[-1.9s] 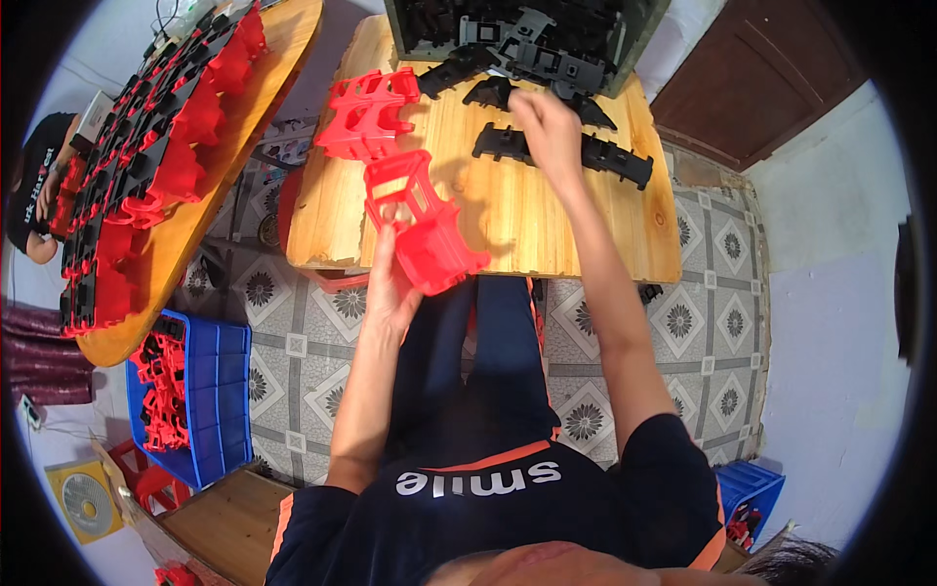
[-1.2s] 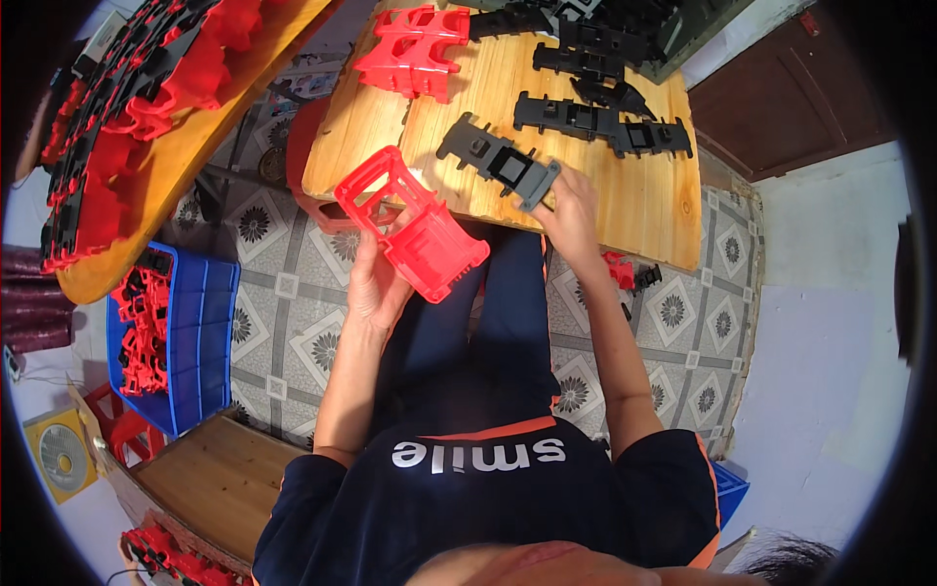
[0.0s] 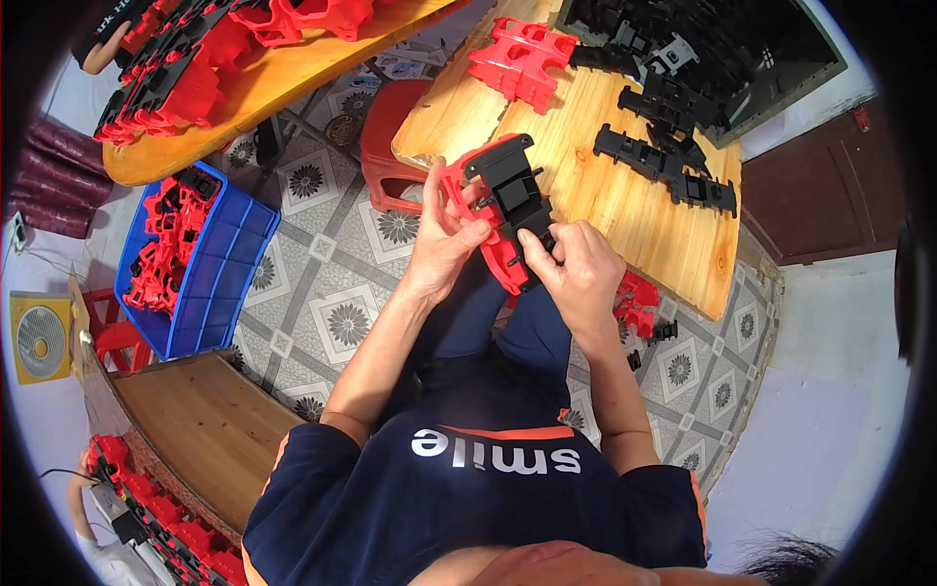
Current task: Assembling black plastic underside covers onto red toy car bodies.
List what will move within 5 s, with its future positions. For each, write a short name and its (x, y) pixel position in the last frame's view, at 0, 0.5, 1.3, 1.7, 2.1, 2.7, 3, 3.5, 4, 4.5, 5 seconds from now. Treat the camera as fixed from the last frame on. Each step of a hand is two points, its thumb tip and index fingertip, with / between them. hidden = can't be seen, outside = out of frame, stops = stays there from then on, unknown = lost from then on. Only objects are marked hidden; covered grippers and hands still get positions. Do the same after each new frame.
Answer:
red toy car body: (486, 223) (483, 230) (477, 213) (487, 199) (445, 172) (74, 358) (96, 406) hidden hidden hidden hidden
black plastic underside cover: (517, 202) (507, 223) (495, 201) (505, 216) (473, 173) (65, 353) (89, 406) hidden hidden hidden hidden
red toy car body: (514, 76) (514, 76) (514, 76) (514, 76) (514, 76) (514, 76) (514, 76) (514, 76) (531, 66) (545, 132) (518, 180)
black plastic underside cover: (637, 154) (637, 154) (637, 154) (637, 154) (637, 154) (637, 154) (637, 154) (637, 154) (637, 154) (637, 154) (600, 170)
left hand: (486, 223)/(440, 160) (493, 221)/(445, 163) (490, 187)/(462, 148) (485, 190)/(449, 150) (486, 229)/(366, 145) (56, 345)/(67, 374) (76, 397)/(106, 428) (99, 326)/(96, 336) (515, 62)/(498, 37) (557, 119)/(525, 89) (498, 160)/(501, 142)
right hand: (526, 240)/(556, 239) (832, 238)/(821, 220) (510, 248)/(515, 206) (505, 199)/(523, 159) (491, 235)/(496, 161) (389, 256)/(373, 232) (443, 270)/(438, 263) (459, 271)/(454, 260) (543, 78)/(551, 71) (600, 161)/(610, 147) (595, 208)/(601, 181)

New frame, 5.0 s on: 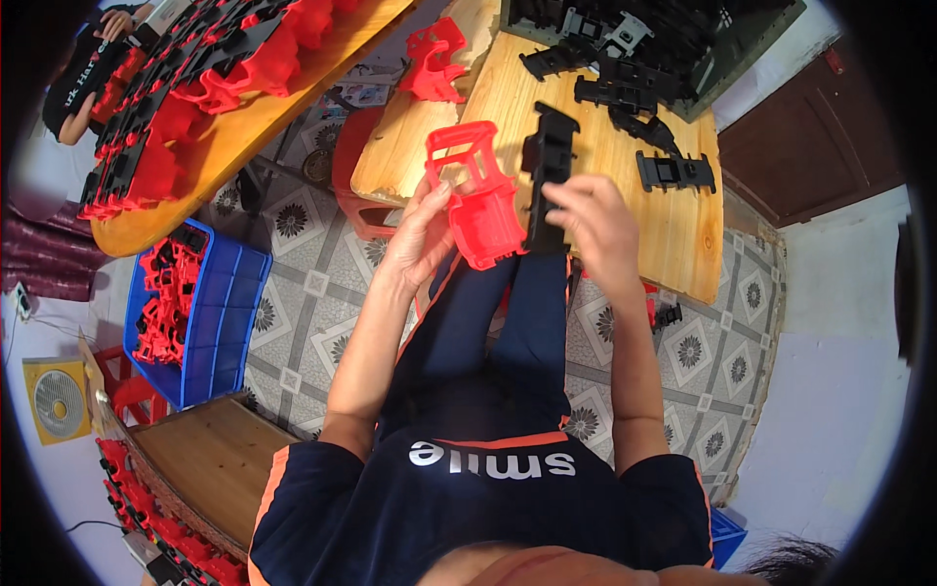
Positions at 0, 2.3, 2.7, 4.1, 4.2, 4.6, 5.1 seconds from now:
red toy car body: (476, 198) (109, 204) hidden hidden hidden hidden hidden
black plastic underside cover: (549, 176) (102, 194) hidden hidden hidden hidden hidden
red toy car body: (433, 62) (433, 62) (433, 62) (432, 208) (430, 208) (442, 211) (445, 220)
black plastic underside cover: (555, 60) (555, 60) (555, 60) (546, 154) (547, 153) (479, 205) (465, 211)
left hand: (447, 184)/(452, 163) (93, 151)/(107, 144) (81, 240)/(69, 235) (411, 204)/(386, 179) (409, 204)/(383, 181) (428, 207)/(400, 172) (450, 224)/(413, 170)
right hand: (551, 215)/(551, 187) (542, 247)/(542, 235) (461, 125)/(487, 91) (551, 154)/(548, 133) (542, 177)/(541, 151) (499, 241)/(487, 215) (484, 251)/(468, 224)

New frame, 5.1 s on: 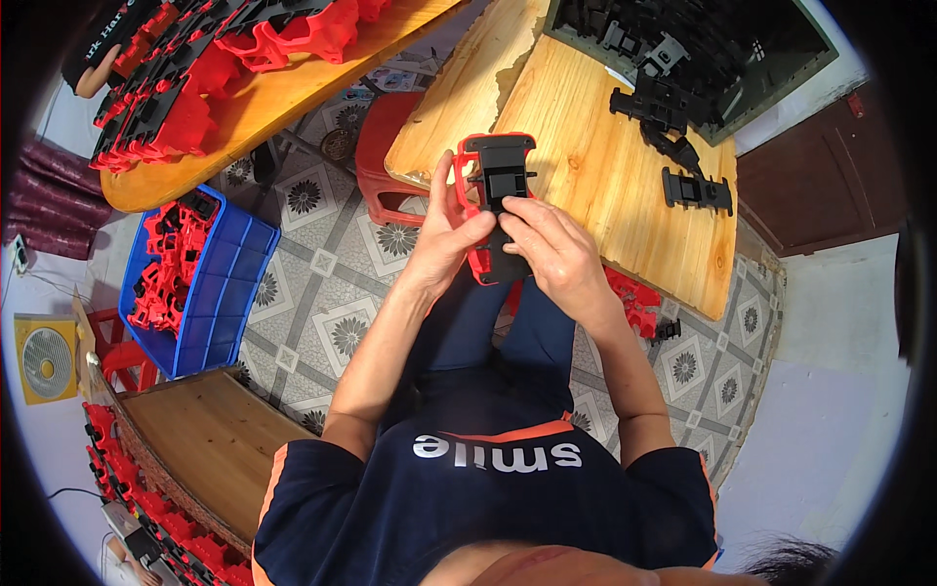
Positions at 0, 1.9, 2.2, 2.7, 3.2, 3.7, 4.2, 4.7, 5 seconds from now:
red toy car body: hidden hidden hidden (634, 323) (659, 337) (663, 276) (591, 213) (587, 233) (578, 239)
black plastic underside cover: (697, 192) (697, 192) (697, 192) (697, 192) (697, 192) (697, 192) (696, 203) (619, 227) (600, 236)
left hand: (492, 213)/(453, 155) (85, 233)/(65, 255) (514, 193)/(514, 158) (596, 214)/(595, 183) (587, 214)/(595, 183) (656, 283)/(666, 230) (566, 178)/(557, 162) (581, 190)/(567, 165) (589, 197)/(574, 164)
right hand: (520, 244)/(511, 215) (567, 300)/(573, 282) (594, 330)/(594, 322) (611, 317)/(614, 327) (650, 337)/(648, 338) (702, 311)/(687, 307) (708, 220)/(711, 211) (614, 261)/(637, 245) (604, 265)/(624, 246)

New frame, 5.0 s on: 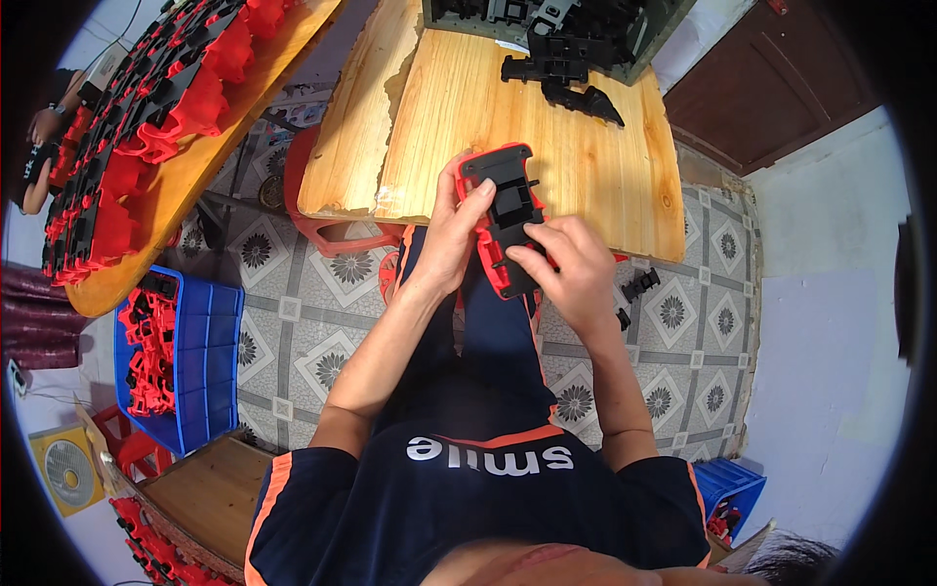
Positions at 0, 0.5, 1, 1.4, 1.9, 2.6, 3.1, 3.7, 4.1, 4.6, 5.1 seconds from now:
red toy car body: (490, 227) (480, 194) (478, 195) (134, 306) (57, 313) (57, 303) (57, 230) hidden hidden hidden hidden
black plastic underside cover: (511, 217) (484, 191) (493, 199) (176, 329) (46, 308) (48, 297) (51, 223) hidden hidden hidden hidden
red and black assembled toy car: hidden hidden hidden (59, 242) (59, 242) (61, 242) (69, 170) hidden hidden hidden hidden
left hand: (484, 182)/(470, 152) (448, 143)/(425, 121) (523, 254)/(447, 158) (264, 265)/(151, 310) (46, 300)/(48, 300) (45, 300)/(52, 296) (50, 216)/(58, 213) (84, 417)/(76, 412) (420, 204)/(410, 182) (498, 182)/(492, 157) (494, 180)/(486, 153)
right hand: (524, 246)/(537, 220) (512, 233)/(517, 165) (499, 150)/(497, 116) (538, 178)/(536, 142) (468, 143)/(453, 125) (57, 231)/(61, 204) (74, 154)/(80, 142) outside (621, 225)/(635, 212) (572, 296)/(578, 291) (606, 219)/(620, 225)

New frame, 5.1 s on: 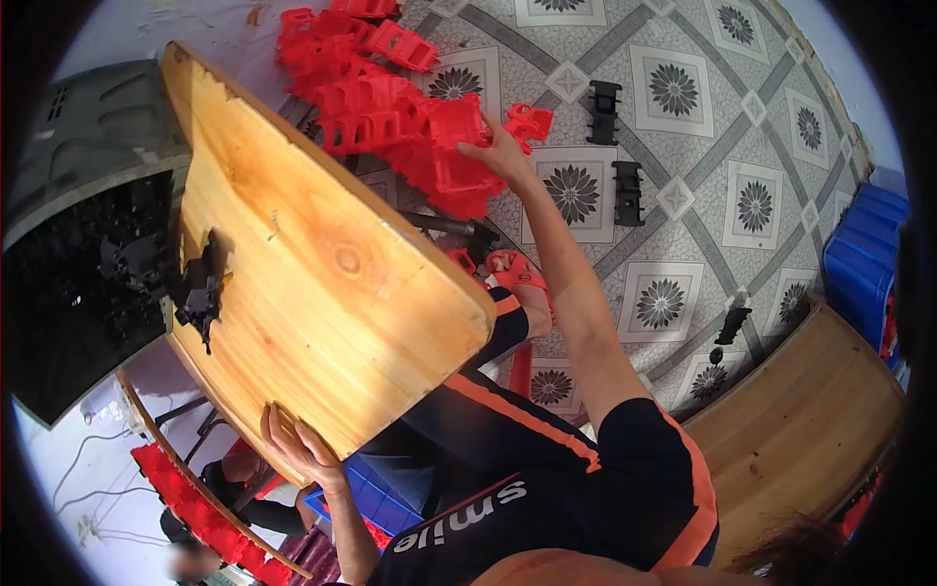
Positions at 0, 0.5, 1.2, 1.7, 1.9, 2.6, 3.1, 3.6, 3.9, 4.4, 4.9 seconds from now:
red toy car body: (454, 125) (635, 305) (257, 418) (255, 418) (258, 413) (226, 469) (254, 496) (276, 547) (253, 506) (251, 529) (272, 501)
stack of red toy car bodies: (427, 122) (668, 141) (228, 382) (223, 379) (222, 374) (231, 370) (231, 370) (231, 370) (231, 370) (231, 370) (214, 384)
red toy car body: (359, 117) (359, 117) (359, 117) (359, 117) (347, 112) (354, 496) (277, 555) (251, 583) stops
left hand: (297, 422)/(273, 405) (342, 439)/(269, 439) (293, 417)/(237, 452) (293, 426)/(236, 453) (297, 424)/(239, 449) (307, 431)/(249, 454) (293, 476)/(293, 463) (258, 518)/(249, 495) (295, 479)/(238, 465) (269, 493)/(248, 463) (264, 478)/(264, 444)
right hand: (462, 144)/(492, 110) (669, 218)/(636, 177) (494, 198)/(526, 155) (369, 159)/(357, 93) (372, 144)/(349, 106) (478, 306)/(543, 323) (351, 446)/(290, 442) (310, 497)/(258, 515) (262, 472)/(262, 432) (301, 491)/(260, 485) (234, 434)/(197, 411)

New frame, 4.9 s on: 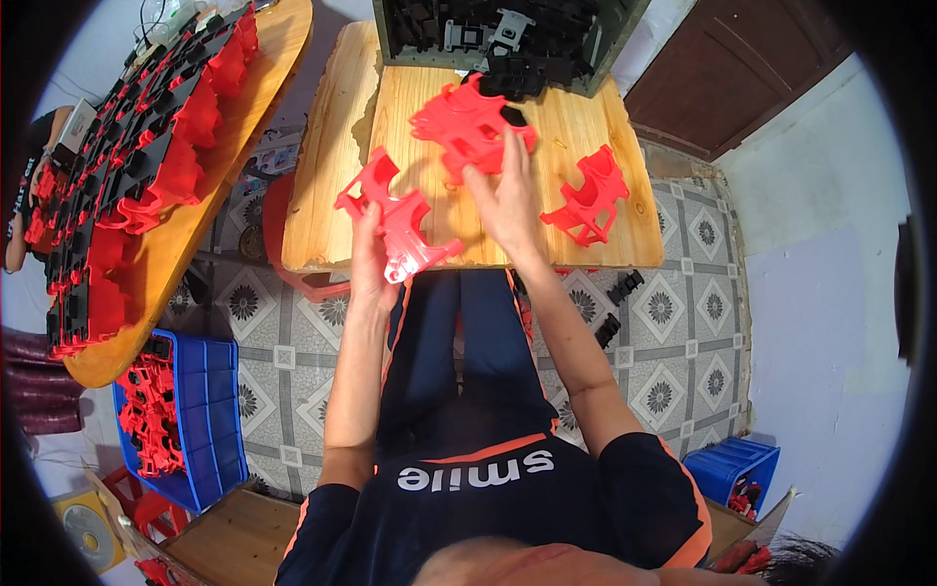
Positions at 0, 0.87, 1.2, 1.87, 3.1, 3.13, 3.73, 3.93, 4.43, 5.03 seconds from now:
red toy car body: (392, 217) (365, 220) (380, 237) (385, 246) (169, 568) (171, 572) hidden hidden outside outside
stack of red toy car bodies: (471, 129) (438, 134) stops
black plastic underside cover: (505, 84) (492, 67) (387, 225) (395, 241) (158, 566) (160, 570) hidden hidden outside outside
left hand: (367, 203)/(390, 192) (317, 215)/(352, 190) (348, 221)/(365, 192) (361, 230)/(354, 192) (143, 556)/(171, 577) (147, 576)/outside unknown
right hand: (480, 157)/(517, 123) (501, 65)/(498, 51) (443, 248)/(404, 240) (434, 274)/(399, 262) (264, 378)/(250, 354) (272, 372)/(260, 352) (286, 353)/(277, 347) (279, 354)/(271, 349) (320, 332)/(309, 329) (348, 319)/(337, 316)

